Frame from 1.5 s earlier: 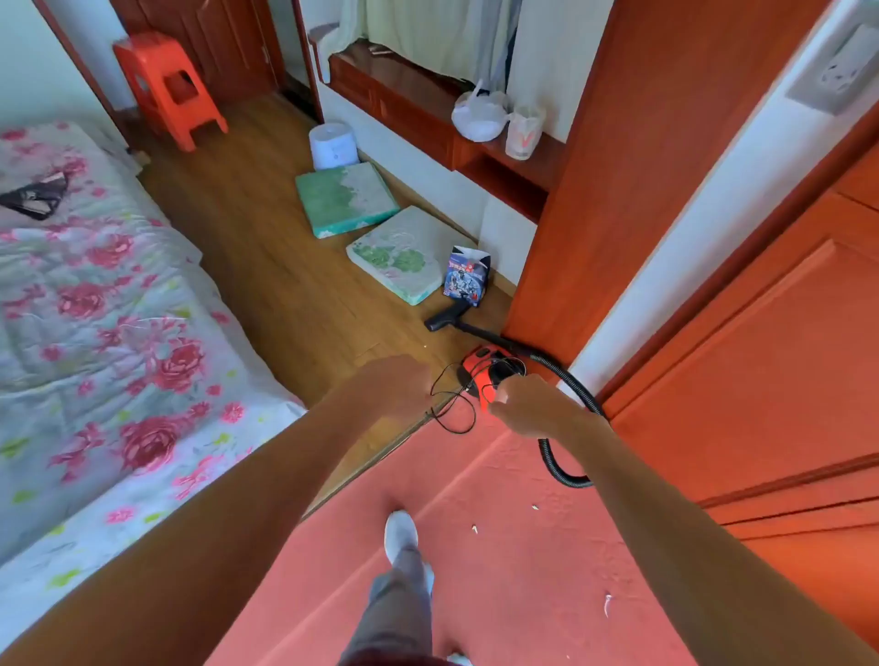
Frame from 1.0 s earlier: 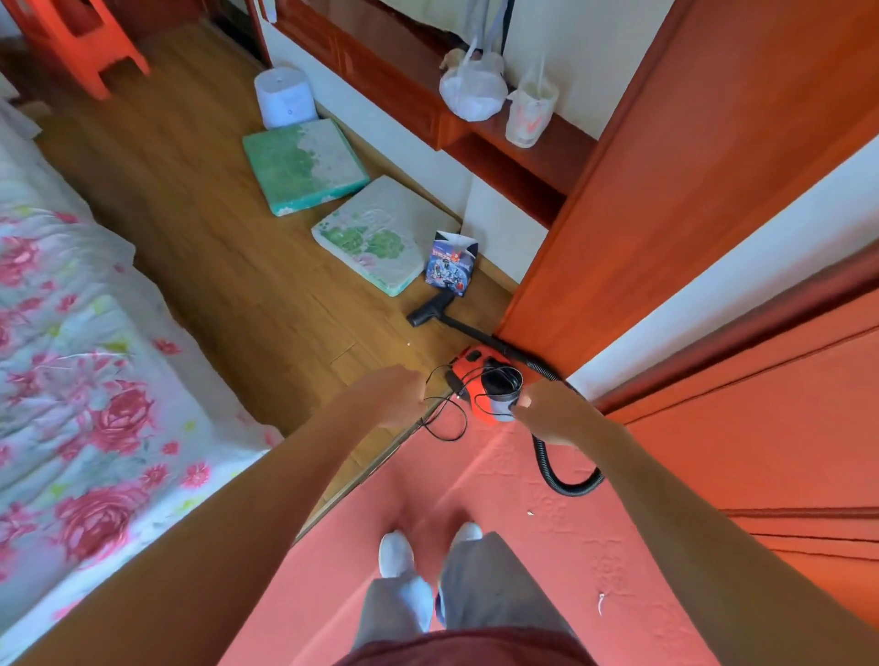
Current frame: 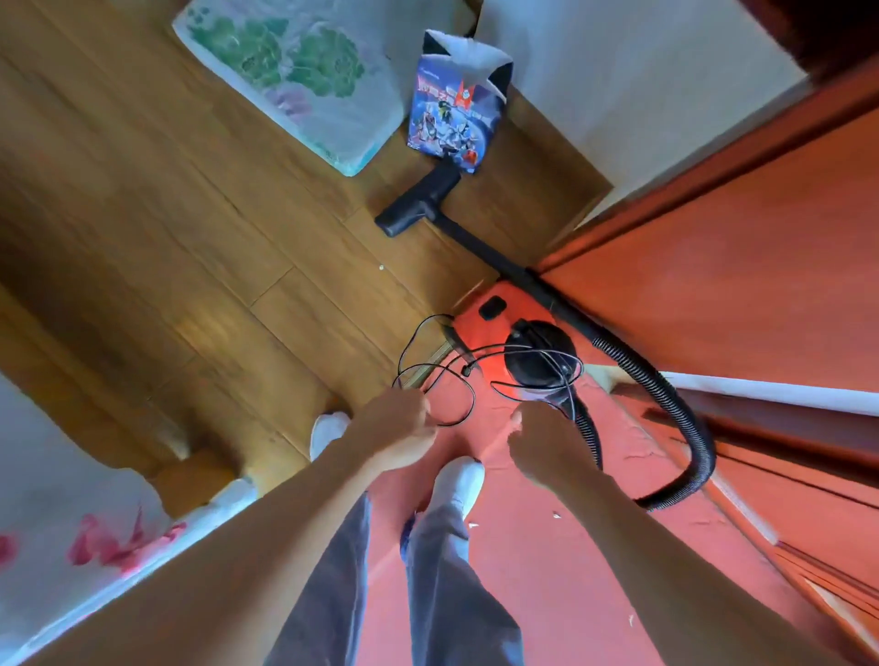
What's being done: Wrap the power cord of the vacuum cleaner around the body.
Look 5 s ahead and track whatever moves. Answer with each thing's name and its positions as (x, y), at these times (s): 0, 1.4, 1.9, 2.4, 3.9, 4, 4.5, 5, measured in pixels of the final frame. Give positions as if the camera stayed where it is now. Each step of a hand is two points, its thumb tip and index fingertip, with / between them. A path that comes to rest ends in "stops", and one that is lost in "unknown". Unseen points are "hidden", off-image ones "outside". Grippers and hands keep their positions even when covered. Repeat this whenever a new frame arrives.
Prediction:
black power cord with plug: (460, 371) (409, 443) (397, 394) (396, 416) (380, 399) (353, 383) (393, 406) (427, 416)
left hand: (428, 416)/(421, 425) (405, 366)/(427, 376) (379, 365)/(394, 373) (382, 384)/(379, 414) (358, 412)/(368, 420) (343, 380)/(344, 408) (392, 369)/(408, 393) (460, 395)/(467, 397)
right hand: (519, 434)/(518, 424) (468, 420)/(461, 424) (426, 386)/(399, 398) (437, 396)/(433, 404) (387, 383)/(391, 399) (400, 370)/(405, 396) (438, 369)/(421, 381) (455, 385)/(452, 379)

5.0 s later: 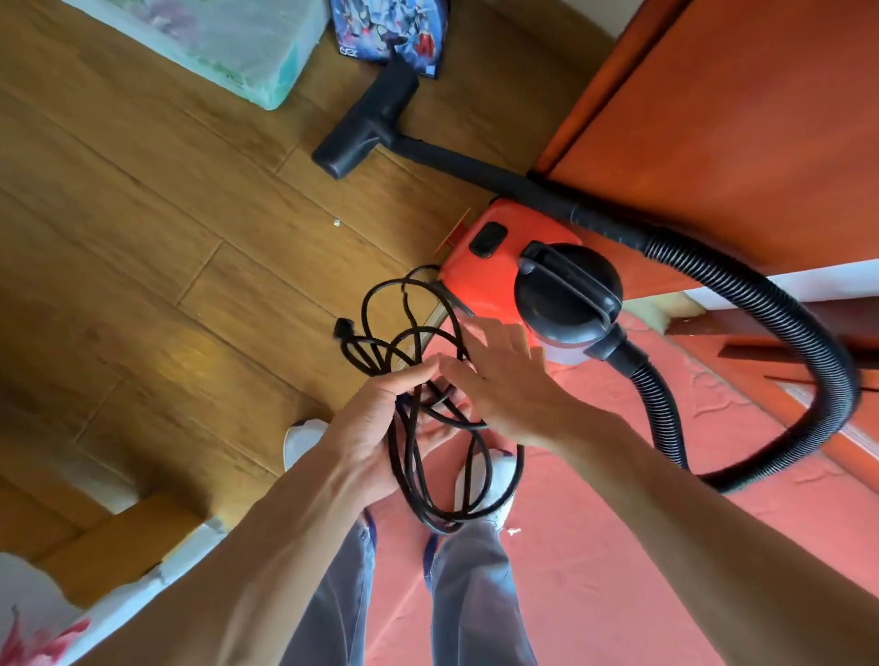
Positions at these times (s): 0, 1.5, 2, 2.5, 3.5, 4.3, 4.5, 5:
red canister vacuum cleaner: (533, 279) (461, 312) (444, 307) (429, 302) (348, 331) hidden hidden hidden
black power cord with plug: (426, 405) (430, 285) (418, 279) (408, 275) (135, 266) hidden hidden hidden
black suction tube with hose and floor nozzle: (625, 231) (625, 231) (537, 261) (520, 292) hidden hidden hidden hidden
left hand: (450, 366)/(461, 368) (480, 306)/(479, 320) unknown
right hand: (441, 352)/(439, 345) (577, 322)/(551, 320) (527, 290)/(549, 254) (501, 303)/(522, 288) unknown

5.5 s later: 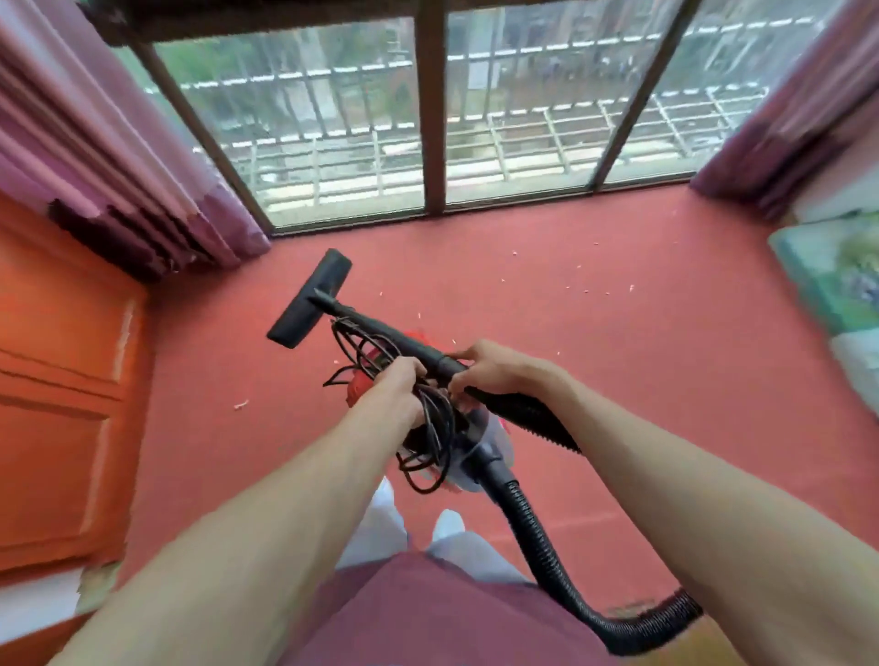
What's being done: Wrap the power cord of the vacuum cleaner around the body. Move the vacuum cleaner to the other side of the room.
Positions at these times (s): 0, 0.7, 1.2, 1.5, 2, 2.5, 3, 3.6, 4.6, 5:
red canister vacuum cleaner: (433, 419) (700, 362) (829, 376) outside (856, 402) (788, 392) (781, 389) stops
black power cord with plug: (419, 405) (751, 332) outside outside outside (871, 377) (854, 377) outside outside outside
black suction tube with hose and floor nozzle: (456, 373) (776, 347) outside outside (853, 423) (753, 418) (707, 424) stops
left hand: (422, 381)/(430, 376) (771, 308)/(772, 312) outside outside outside (844, 363)/(841, 367) (840, 361)/(836, 363) outside outside outside
right hand: (459, 390)/(444, 382) (825, 325)/(808, 316) outside outside outside (822, 389)/(805, 392) (762, 392)/(757, 393) (867, 327)/(862, 320) outside outside

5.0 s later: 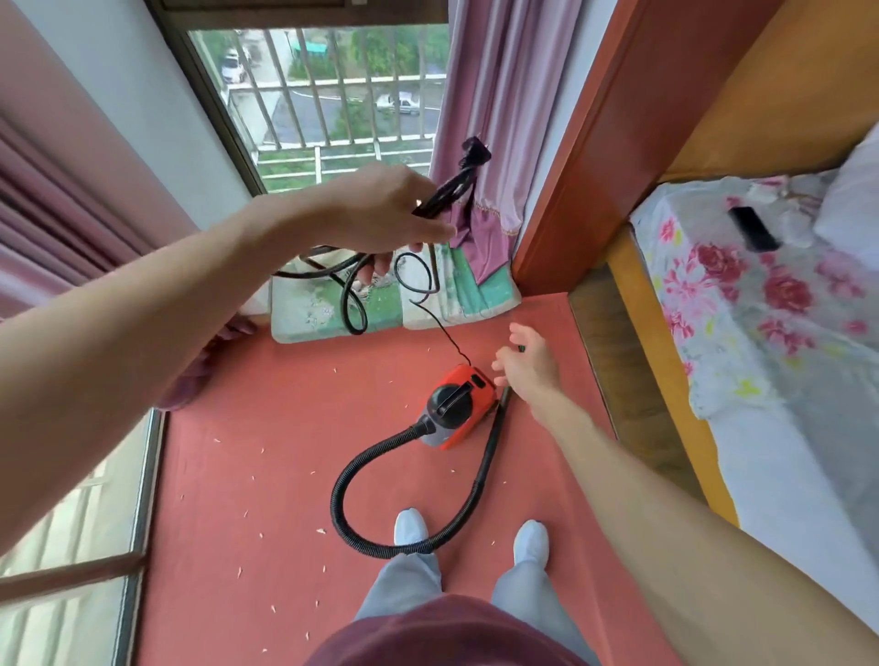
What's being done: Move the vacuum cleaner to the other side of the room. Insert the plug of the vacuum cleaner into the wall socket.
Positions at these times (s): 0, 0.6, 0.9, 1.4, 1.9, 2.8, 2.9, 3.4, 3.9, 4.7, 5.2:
black power cord with plug: (385, 254) (410, 287) (506, 326) (677, 503) (602, 489) (619, 360) (595, 352) (780, 341) (781, 201) (779, 130) (745, 115)
left hand: (455, 229)/(432, 236) (546, 185)/(500, 244) (612, 229)/(596, 276) (850, 403)/(834, 430) (718, 401)/(677, 419) (578, 344)/(559, 376) (545, 353)/(547, 368) (602, 370)/(596, 356) (796, 219)/(791, 217) (780, 133)/(778, 144) (752, 120)/(748, 133)
right hand: (504, 354)/(502, 326) (515, 314)/(505, 337) (606, 367)/(597, 385) (877, 355)/(754, 369) (733, 368)/(730, 389) outside outside outside (834, 148)/(834, 144) (812, 75)/(810, 75) (760, 67)/(752, 73)

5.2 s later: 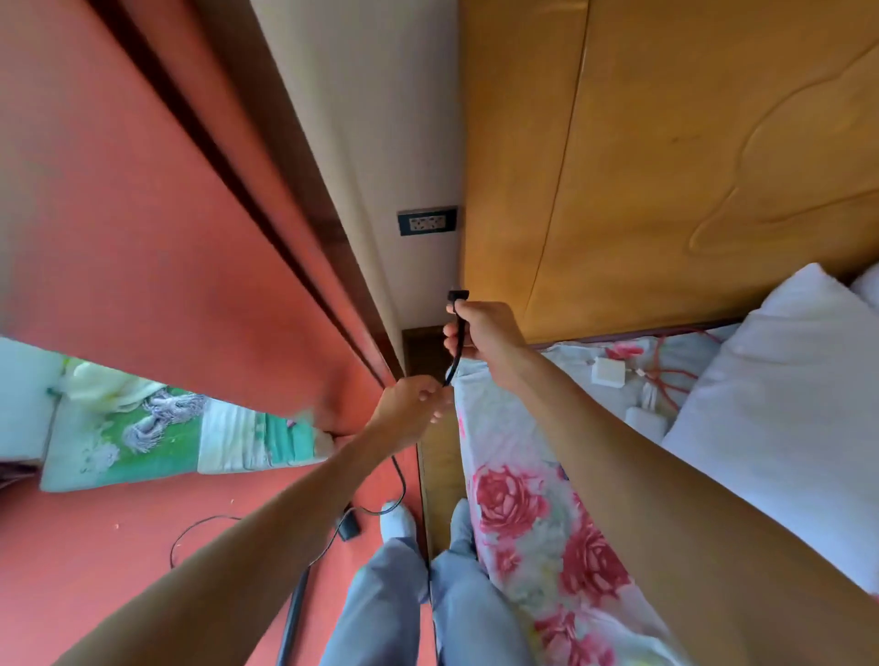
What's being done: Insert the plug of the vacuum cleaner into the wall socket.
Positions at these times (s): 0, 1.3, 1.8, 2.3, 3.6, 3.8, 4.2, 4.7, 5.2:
black power cord with plug: (452, 368) (418, 299) (416, 301) (417, 299) (352, 521) stops
left hand: (445, 392)/(445, 407) (416, 303)/(426, 299) (416, 302)/(428, 305) (414, 294)/(425, 300) outside outside outside outside outside
right hand: (457, 304)/(447, 313) (419, 236)/(411, 243) (421, 225)/(414, 236) (422, 222)/(417, 232) (268, 605)/(281, 592) outside outside outside (182, 653)/(189, 643)

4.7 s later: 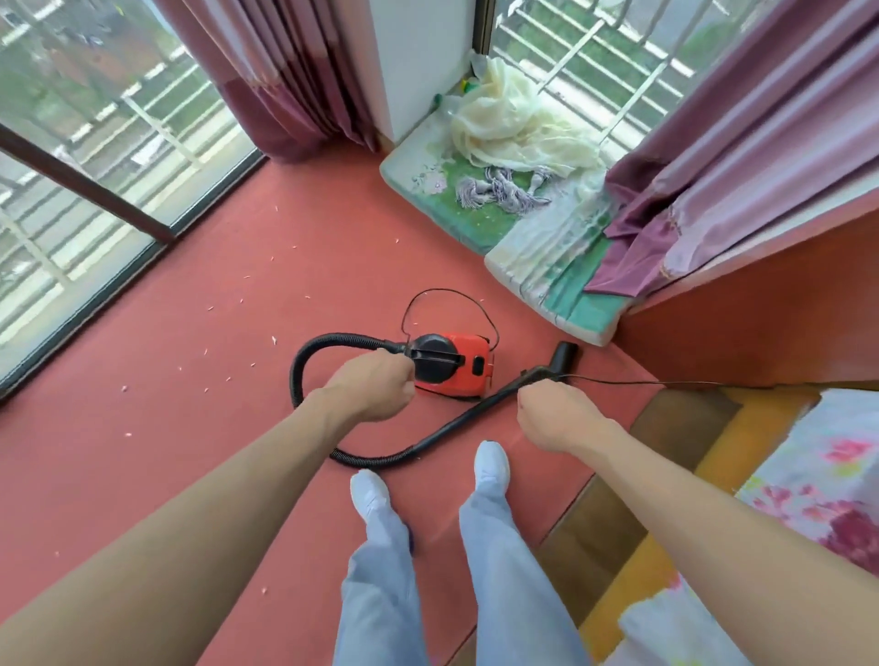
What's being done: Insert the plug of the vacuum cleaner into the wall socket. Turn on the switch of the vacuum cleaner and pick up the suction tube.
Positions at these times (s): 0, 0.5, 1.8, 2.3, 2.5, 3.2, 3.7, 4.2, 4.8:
black suction tube with hose and floor nozzle: (426, 444) (426, 444) (426, 444) (421, 446) (422, 450) (442, 438) (427, 459) (407, 459) (406, 393)
left hand: (401, 379)/(397, 392) (430, 352)/(429, 350) (445, 359)/(445, 353) (400, 446)/(402, 439) (401, 458)/(399, 446) (402, 457)/(384, 452) (341, 457)/(342, 447) (308, 406)/(314, 397) (351, 304)/(364, 282)
right hand: (529, 403)/(529, 406) (482, 381)/(480, 378) (476, 365)/(472, 365) (443, 443)/(441, 444) (416, 437)/(423, 443) (431, 422)/(426, 427) (429, 436)/(426, 439) (427, 444)/(427, 460) (436, 386)/(423, 387)

